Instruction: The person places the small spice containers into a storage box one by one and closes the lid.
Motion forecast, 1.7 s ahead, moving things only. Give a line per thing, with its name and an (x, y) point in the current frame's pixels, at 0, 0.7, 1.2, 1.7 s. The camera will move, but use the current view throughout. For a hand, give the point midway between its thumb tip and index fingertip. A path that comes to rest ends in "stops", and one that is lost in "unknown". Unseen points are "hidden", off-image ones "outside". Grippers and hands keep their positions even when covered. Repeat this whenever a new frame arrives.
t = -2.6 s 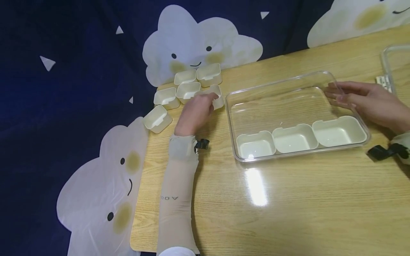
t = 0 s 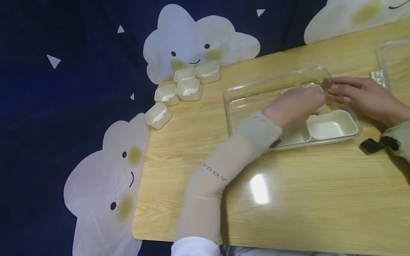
small cream spice container: (304, 93) (314, 98) (322, 102) (318, 104)

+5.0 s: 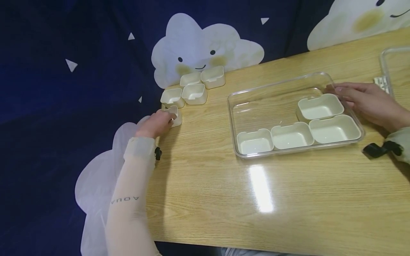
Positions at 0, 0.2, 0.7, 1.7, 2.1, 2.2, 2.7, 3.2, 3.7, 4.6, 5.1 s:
small cream spice container: (170, 117) (175, 117) (187, 116) (203, 109) (209, 99) (211, 97) (229, 95) (249, 99) (262, 104) (282, 113) (284, 114)
left hand: (174, 123) (181, 122) (194, 122) (207, 112) (213, 102) (214, 100) (233, 100) (253, 104) (265, 109) (286, 121) (295, 125)

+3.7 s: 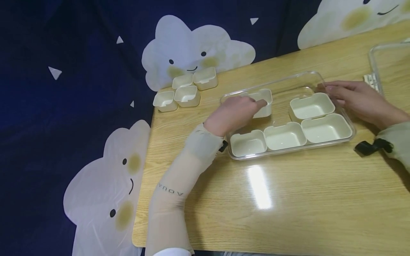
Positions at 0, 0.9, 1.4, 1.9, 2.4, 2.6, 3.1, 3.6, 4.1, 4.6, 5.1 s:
small cream spice container: (255, 104) (275, 112) (277, 114) stops
left hand: (257, 109) (278, 121) (287, 125) (281, 126) (284, 116) (283, 110) (260, 92) (218, 84) (204, 88) (203, 90) (208, 96)

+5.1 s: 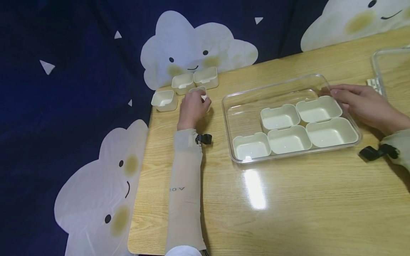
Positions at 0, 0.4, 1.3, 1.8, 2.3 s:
small cream spice container: (197, 97) (201, 96) (203, 99) (205, 93) hidden

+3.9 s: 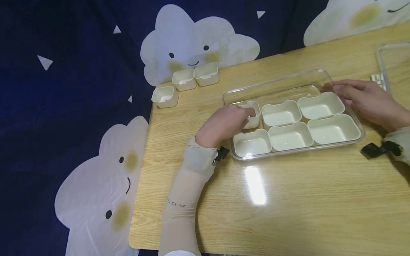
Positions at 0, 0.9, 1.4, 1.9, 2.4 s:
left hand: (249, 119) (255, 131) (257, 128) (247, 112) unknown

